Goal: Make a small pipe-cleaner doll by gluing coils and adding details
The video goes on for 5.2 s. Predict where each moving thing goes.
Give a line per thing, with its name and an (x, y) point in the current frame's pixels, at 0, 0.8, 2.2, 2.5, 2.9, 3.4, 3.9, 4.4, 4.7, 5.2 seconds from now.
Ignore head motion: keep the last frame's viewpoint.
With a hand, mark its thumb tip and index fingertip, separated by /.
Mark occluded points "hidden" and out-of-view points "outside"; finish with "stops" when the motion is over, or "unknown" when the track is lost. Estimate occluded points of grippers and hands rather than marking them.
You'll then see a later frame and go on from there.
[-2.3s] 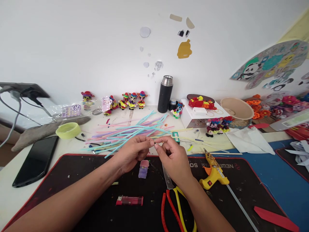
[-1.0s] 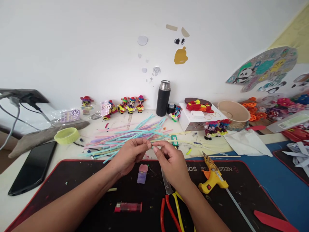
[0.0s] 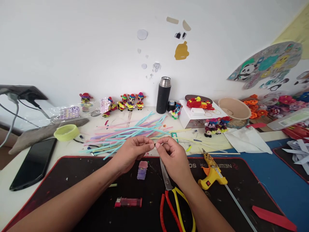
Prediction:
thin metal wire: (159, 144) (159, 145) (160, 143) (159, 143) (159, 143) (150, 152) hidden hidden hidden hidden
small black bead: hidden hidden (156, 145) (155, 144) (148, 148) (139, 152) (140, 159) (139, 157) stops
left hand: (157, 144)/(153, 146) (157, 143)/(153, 145) (158, 143)/(153, 148) (157, 142)/(151, 147) (157, 143)/(153, 148) (135, 128)/(147, 130) (136, 130)/(151, 134) (136, 131)/(150, 134) (135, 128)/(150, 133) (135, 127)/(153, 135)
right hand: (156, 143)/(157, 147) (156, 144)/(156, 147) (156, 140)/(158, 144) (157, 140)/(159, 144) (155, 142)/(157, 146) (147, 151)/(150, 156) (143, 160)/(142, 163) (145, 156)/(143, 159) (147, 153)/(145, 155) (144, 158)/(142, 161)

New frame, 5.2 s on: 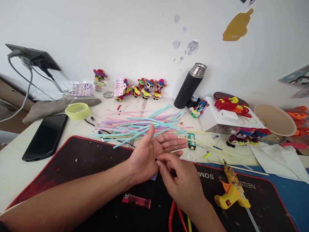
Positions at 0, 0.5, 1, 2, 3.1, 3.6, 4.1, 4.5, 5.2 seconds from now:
left hand: (154, 122)/(176, 138) (156, 123)/(177, 139) (159, 127)/(178, 143) (155, 121)/(176, 137) (154, 124)/(177, 140) (152, 123)/(175, 136) (155, 125)/(175, 138) (155, 123)/(174, 137) (152, 122)/(174, 135)
right hand: (161, 161)/(157, 163) (159, 162)/(155, 162) (161, 159)/(158, 161) (162, 158)/(160, 158) (161, 160)/(159, 163) (163, 158)/(159, 158) (163, 158)/(160, 160) (165, 158)/(161, 160) (171, 161)/(163, 164)

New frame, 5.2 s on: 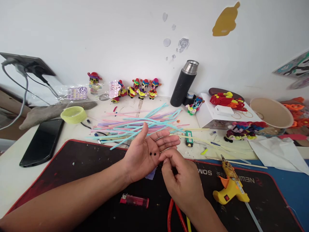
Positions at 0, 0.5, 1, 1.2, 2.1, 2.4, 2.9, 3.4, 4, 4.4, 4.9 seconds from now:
thin metal wire: hidden hidden (174, 149) (176, 149) (170, 145) (166, 138) (167, 134) (168, 132) hidden hidden hidden
small black bead: (151, 154) (151, 154) hidden hidden hidden hidden hidden hidden (147, 143) stops
small black bead: (155, 153) (155, 154) hidden hidden hidden hidden hidden hidden (149, 142) stops
left hand: (147, 122)/(168, 133) (148, 123)/(168, 134) (168, 132)/(165, 147) (177, 143)/(167, 156) (169, 144)/(164, 152) (168, 139)/(162, 147) (167, 138)/(161, 144) (159, 130)/(162, 128) (142, 115)/(160, 118) (143, 114)/(162, 121) (143, 115)/(161, 121)
right hand: (166, 159)/(159, 163) (162, 159)/(157, 160) (173, 149)/(174, 157) (176, 149)/(176, 155) (170, 146)/(171, 151) (165, 138)/(169, 146) (171, 128)/(175, 136) (172, 131)/(174, 137) (157, 145)/(154, 147) (155, 145)/(151, 145) (153, 146)/(151, 148)

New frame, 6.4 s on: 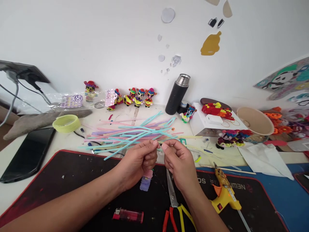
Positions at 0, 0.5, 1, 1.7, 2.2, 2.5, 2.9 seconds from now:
left hand: (161, 141)/(152, 151) (163, 143)/(157, 149) (163, 141)/(157, 149) (162, 141)/(155, 151) (164, 144)/(160, 147) stops

